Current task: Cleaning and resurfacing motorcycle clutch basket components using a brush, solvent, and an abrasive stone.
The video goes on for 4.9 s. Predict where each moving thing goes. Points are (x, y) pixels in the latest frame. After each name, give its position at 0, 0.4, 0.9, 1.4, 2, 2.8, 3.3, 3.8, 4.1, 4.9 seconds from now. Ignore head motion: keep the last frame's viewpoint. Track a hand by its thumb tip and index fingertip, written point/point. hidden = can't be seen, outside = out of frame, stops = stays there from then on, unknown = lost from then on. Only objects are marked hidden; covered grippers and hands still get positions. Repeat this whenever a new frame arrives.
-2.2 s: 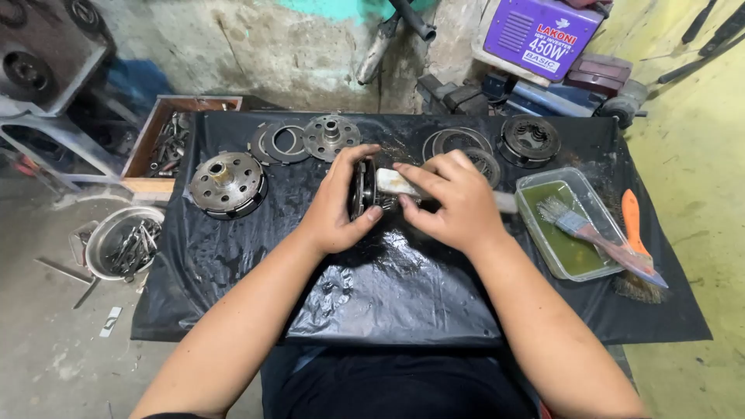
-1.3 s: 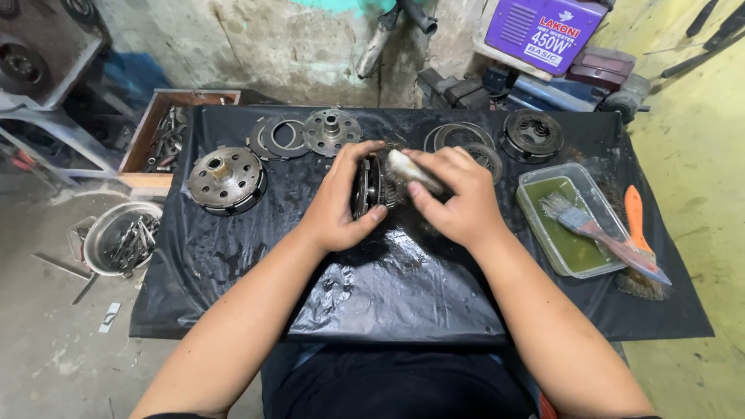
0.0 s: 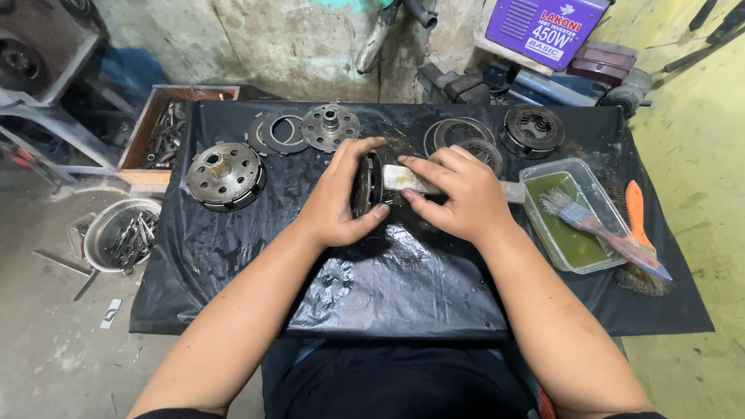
round metal clutch assembly with gear: (370, 186) (370, 193) (364, 181) (347, 166) (337, 163) (355, 172) (361, 175) (359, 173) (363, 175) (350, 161)
wooden-handled wire brush: (452, 185) (449, 187) (448, 187) (444, 184) (436, 186) (446, 172) (445, 181) stops
left hand: (390, 208)/(382, 137) (392, 220)/(385, 145) (382, 204)/(374, 137) (321, 151)/(354, 121) (303, 130)/(357, 126) (366, 188)/(373, 128) (377, 194)/(378, 131) (378, 194)/(377, 131) (384, 198)/(381, 130) (377, 183)/(370, 121)
right hand: (404, 189)/(405, 164) (403, 194)/(403, 167) (405, 188)/(403, 162) (401, 190)/(403, 155) (404, 192)/(400, 157) (421, 166)/(406, 145) (415, 175)/(402, 155) (416, 173)/(401, 152) (417, 171)/(402, 156) (417, 173)/(407, 155)

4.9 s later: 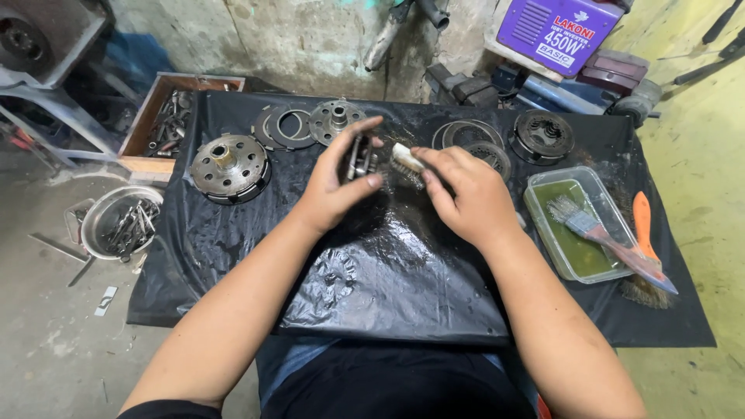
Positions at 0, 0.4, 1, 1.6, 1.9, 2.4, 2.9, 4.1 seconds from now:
round metal clutch assembly with gear: (359, 159) (346, 163) (402, 213) (412, 228) (413, 227) (400, 220) stops
wooden-handled wire brush: (452, 184) (451, 171) (466, 146) (455, 145) (458, 144) (475, 141) (515, 156) (455, 138)
left hand: (385, 183)/(381, 120) (332, 148)/(368, 115) (411, 245)/(421, 170) (419, 259)/(431, 190) (426, 259)/(431, 195) (374, 147)/(382, 135) (331, 123)/(359, 106) (322, 126)/(379, 115)
right hand: (426, 174)/(417, 155) (445, 163)/(429, 143) (479, 151)/(464, 127) (473, 147)/(461, 126) (475, 147)/(463, 126) (505, 152)/(492, 125) (566, 138)/(531, 108) (446, 152)/(459, 119)

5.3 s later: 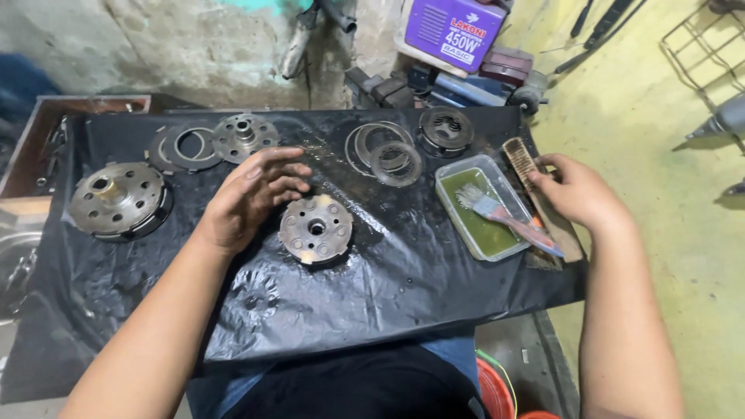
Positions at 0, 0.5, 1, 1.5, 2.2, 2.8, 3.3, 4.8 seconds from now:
wooden-handled wire brush: (541, 196) (545, 186) (516, 177) stops
paintbrush with worn blue and orange handle: (510, 221) (510, 221) (510, 221) (512, 213) (494, 169) (589, 134) (510, 166) (493, 169)
left hand: (260, 173)/(299, 154) (253, 170)/(297, 150) (245, 166)/(297, 155) (243, 162)/(296, 154) (245, 162)/(296, 155) (247, 163)/(296, 155) stops
right hand: (533, 173)/(537, 162) (541, 168)/(540, 162) (545, 186)/(561, 175) (531, 235)/(543, 229) (479, 170)/(487, 172) (604, 110)/(599, 120) (500, 158)/(506, 160) (482, 167)/(480, 174)

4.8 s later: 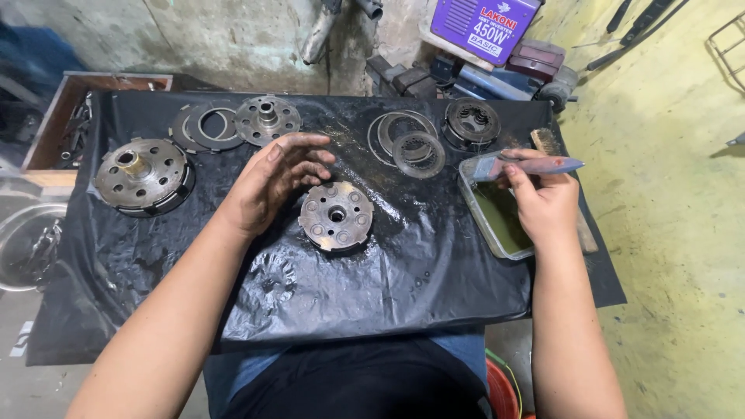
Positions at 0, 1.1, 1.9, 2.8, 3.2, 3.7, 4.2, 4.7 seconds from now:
paintbrush with worn blue and orange handle: (521, 166) (553, 165) (531, 173) (523, 171) (522, 170) (536, 168) (577, 160) (399, 186)
left hand: (277, 150)/(326, 138) (275, 148)/(321, 136) (276, 148)/(322, 136) (278, 149)/(323, 137) (278, 147)/(323, 137) (278, 148)/(322, 136) (280, 148)/(315, 141) (265, 130)/(300, 130)
right hand: (511, 163)/(508, 170) (542, 154)/(540, 161) (539, 157)/(530, 164) (534, 158)/(515, 164) (531, 158)/(513, 161) (551, 156)/(530, 162) (597, 159)/(588, 157) (397, 205)/(388, 189)

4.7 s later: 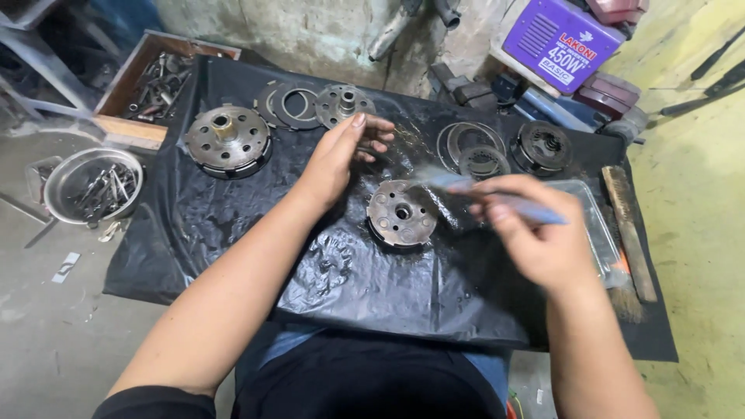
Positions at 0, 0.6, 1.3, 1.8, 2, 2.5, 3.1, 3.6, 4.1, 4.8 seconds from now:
paintbrush with worn blue and orange handle: (483, 193) (464, 198) (474, 222) (487, 191) (464, 209) (465, 187) (469, 190) (473, 212) (469, 195) (472, 200)
left hand: (362, 117)/(388, 122) (373, 122)/(390, 131) (376, 125)/(392, 138) (379, 129)/(390, 119) (379, 130)/(388, 118) (381, 130)/(392, 122) (381, 132)/(391, 125) (380, 131)/(391, 125) (383, 132)/(395, 129) (386, 134)/(393, 131)
right hand: (487, 212)/(476, 195) (474, 205)/(463, 193) (491, 218)/(472, 217) (512, 192)/(494, 184) (480, 208)/(464, 200) (471, 192)/(460, 185) (479, 187)/(466, 183) (491, 194)/(475, 199) (485, 192)/(476, 188) (490, 190)/(479, 193)

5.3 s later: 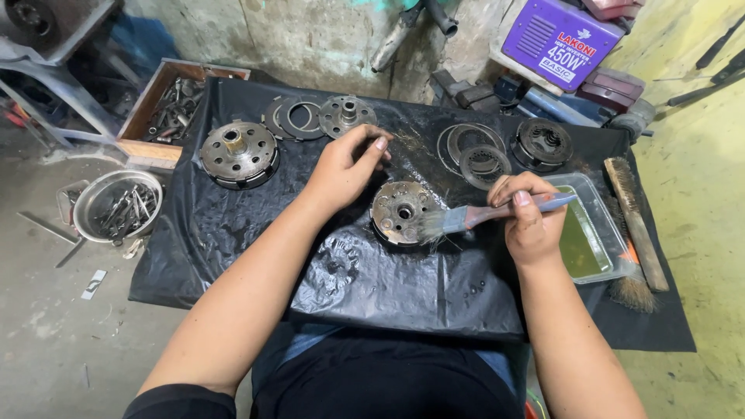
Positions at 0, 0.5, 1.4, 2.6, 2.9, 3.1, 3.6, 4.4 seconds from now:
paintbrush with worn blue and orange handle: (494, 213) (491, 205) (501, 207) (496, 205) (496, 188) (488, 197) (507, 190) (452, 192)
right hand: (518, 190)/(500, 206) (511, 179)/(496, 196) (525, 186)/(506, 199) (516, 179)/(502, 194) (524, 172)/(509, 181) (509, 178)/(498, 189) (545, 171)/(530, 180) (459, 189)/(455, 190)

